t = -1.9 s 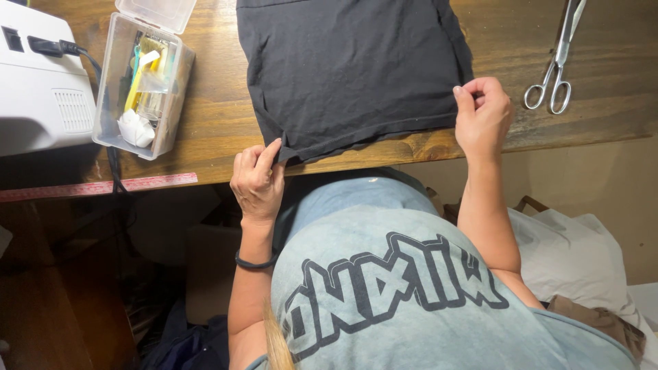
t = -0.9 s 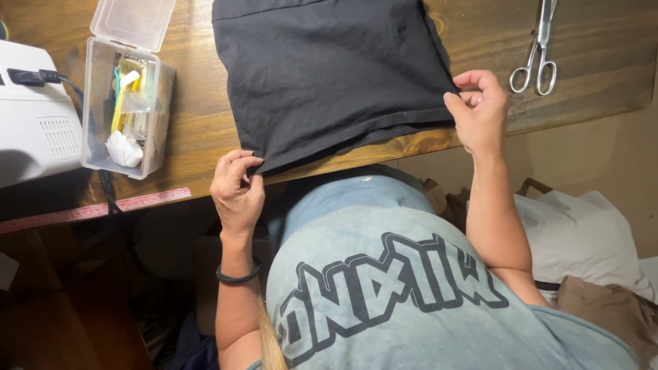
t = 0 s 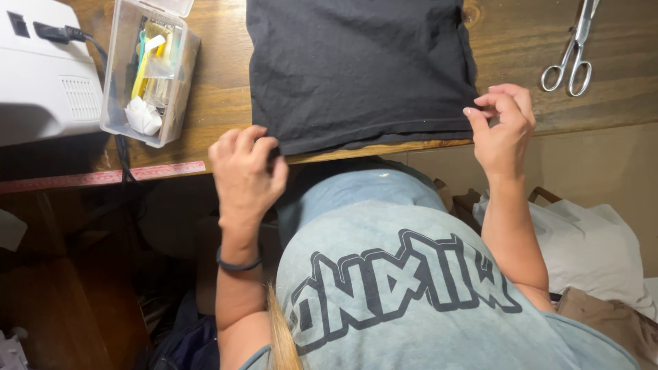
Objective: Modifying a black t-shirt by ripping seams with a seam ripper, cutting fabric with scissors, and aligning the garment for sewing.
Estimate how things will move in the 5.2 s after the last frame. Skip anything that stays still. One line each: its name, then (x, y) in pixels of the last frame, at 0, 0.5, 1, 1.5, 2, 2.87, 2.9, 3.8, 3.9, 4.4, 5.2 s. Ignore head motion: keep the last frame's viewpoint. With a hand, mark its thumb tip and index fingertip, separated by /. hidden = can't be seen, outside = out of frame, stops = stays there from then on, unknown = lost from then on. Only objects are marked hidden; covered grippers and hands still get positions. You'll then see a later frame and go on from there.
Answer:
black t-shirt fabric piece: (362, 57) (363, 64) (363, 67) (362, 69) (362, 73) (358, 78) (359, 79) (360, 78) (360, 73) (367, 67) (377, 68)
left hand: (279, 157)/(281, 146) (350, 134)/(356, 132) (363, 152)/(362, 134) (398, 130)/(414, 93) (393, 153)/(412, 98) (391, 145)/(394, 141) (389, 145)/(391, 142) (445, 136)/(451, 137) (444, 136)/(451, 138) (462, 136)/(467, 141) (479, 147)/(481, 144)
right hand: (465, 105)/(475, 101) (414, 128)/(414, 122) (413, 131)/(413, 131) (420, 134)/(415, 141) (434, 134)/(426, 147) (456, 142)/(464, 131) (456, 142)/(465, 131) (469, 64)/(468, 61) (466, 53)/(467, 53) (456, 30)/(460, 29) (462, 28)/(461, 26)

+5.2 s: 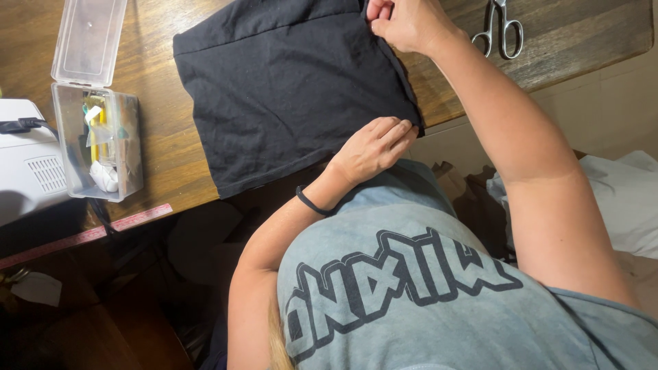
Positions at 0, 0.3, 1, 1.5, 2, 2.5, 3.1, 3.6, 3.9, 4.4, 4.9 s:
black t-shirt fabric piece: (298, 84) (288, 84) (278, 82) (277, 88) (284, 88) (288, 89) (295, 94) (300, 88) (297, 81) (298, 74) (291, 68)
left hand: (411, 137)/(413, 134) (396, 132)/(407, 121) (336, 145)/(335, 134) (315, 154)/(324, 136) (317, 153)/(327, 146) (323, 153)/(327, 154) (354, 144)/(357, 98) outside outside outside outside
right hand: (377, 23)/(374, 23) (362, 16)/(376, 20) (390, 103)/(400, 96) (394, 106)/(406, 100) (373, 136)/(373, 138) (370, 137)/(371, 137) (363, 156)/(367, 150) (333, 119)/(341, 104) (342, 61)/(346, 56) (352, 14)/outside (360, 8)/(356, 2)

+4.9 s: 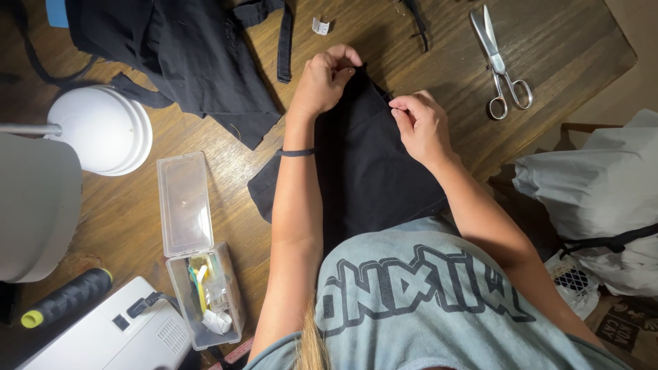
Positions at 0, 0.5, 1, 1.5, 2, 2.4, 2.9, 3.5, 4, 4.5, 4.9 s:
black t-shirt fabric piece: (355, 173) (355, 171) (356, 171) (363, 183) (367, 184) (367, 184) (364, 180) (361, 190) (353, 192) (343, 201) (340, 196)
left hand: (349, 72)/(358, 68) (356, 81)/(352, 76) (362, 69)/(338, 77) (287, 163)/(265, 164) (368, 198)/(338, 167) (460, 220)/(459, 165) (468, 199)/(456, 160) (297, 263)/(292, 270) (286, 241)/(289, 239) (292, 232)/(279, 233) (267, 206)/(268, 208)
right hand: (396, 109)/(392, 106) (388, 108)/(394, 109) (390, 107)/(391, 106) (345, 163)/(347, 118) (445, 90)/(450, 71) (492, 131)/(491, 119) (412, 120)/(421, 117) (336, 188)/(336, 186) (265, 181)/(254, 179) (264, 188)/(251, 187) (258, 187)/(246, 183)

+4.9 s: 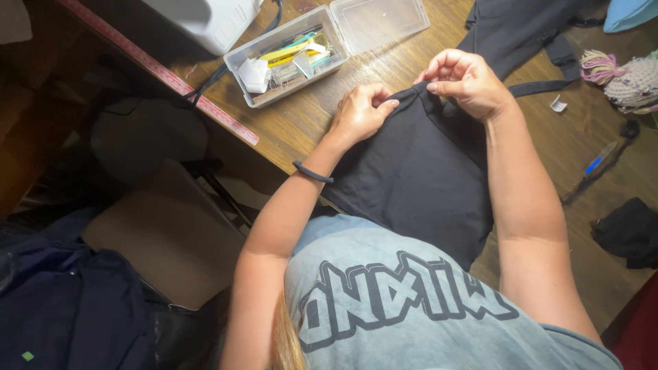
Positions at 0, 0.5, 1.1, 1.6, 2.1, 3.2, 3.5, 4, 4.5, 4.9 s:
left hand: (398, 103)/(391, 105) (395, 94)/(395, 91) (400, 87)/(405, 83) (408, 100)/(411, 95) (404, 87)/(402, 87) (406, 87)/(409, 83) (396, 89)/(416, 83) (419, 152)/(416, 86) (386, 110)/(405, 89) (389, 113)/(404, 92)
right hand: (426, 89)/(428, 76) (434, 102)/(437, 85) (416, 91)/(420, 79) (421, 91)/(428, 82) (421, 89)/(429, 78) (458, 147)/(493, 130) (471, 146)/(508, 133) (448, 132)/(483, 112) (452, 156)/(507, 152) (453, 173)/(507, 168)

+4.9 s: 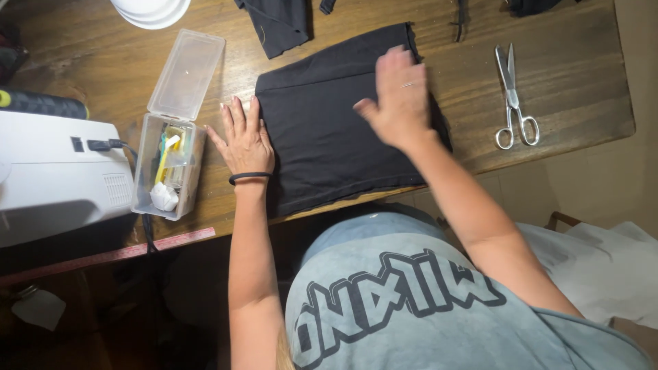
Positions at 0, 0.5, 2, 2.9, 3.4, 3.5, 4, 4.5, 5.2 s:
black t-shirt fabric piece: (347, 121) (347, 121) (336, 136) (340, 139) (341, 141) (341, 141) (345, 144) (349, 147) (351, 148)
silver metal scissors: (512, 100) (512, 100) (462, 184) (445, 181) (440, 162) (439, 162) (435, 149) (441, 149) (444, 141)
left hand: (263, 123)/(255, 99) (299, 148)/(278, 119) (425, 207)/(440, 175) (421, 213)/(438, 186) (412, 220)/(436, 191) (412, 220)/(435, 192) (406, 220)/(431, 200) (407, 223)/(431, 204) (406, 220)/(431, 207)
right hand: (350, 106)/(376, 61) (375, 148)/(407, 104) (466, 210)/(446, 217) (434, 201)/(441, 209) (431, 180)/(434, 194) (428, 181)/(432, 195) (429, 172)/(425, 188) (426, 172)/(424, 183) (425, 162)/(425, 173)

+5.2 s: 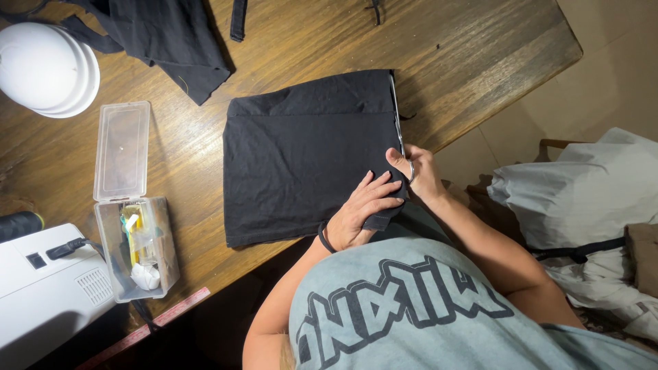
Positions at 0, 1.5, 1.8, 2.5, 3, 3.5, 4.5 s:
black t-shirt fabric piece: (314, 159) (325, 156) (326, 155) (323, 158) (312, 149) (304, 163) (284, 201)
silver metal scissors: (399, 125) (407, 111) (410, 110) (438, 68) (441, 32) stops
left hand: (380, 226)/(402, 202) (383, 227)/(407, 208) (381, 227)/(405, 208) (393, 232)/(405, 197) (318, 228)/(317, 215) (249, 215)/(234, 207) (240, 214)/(239, 207)
right hand: (389, 150)/(393, 160) (392, 128)/(411, 148) (394, 127)/(413, 147) (415, 90)/(428, 97) (383, 129)/(380, 115) (257, 195)/(247, 137) (283, 224)/(284, 213)

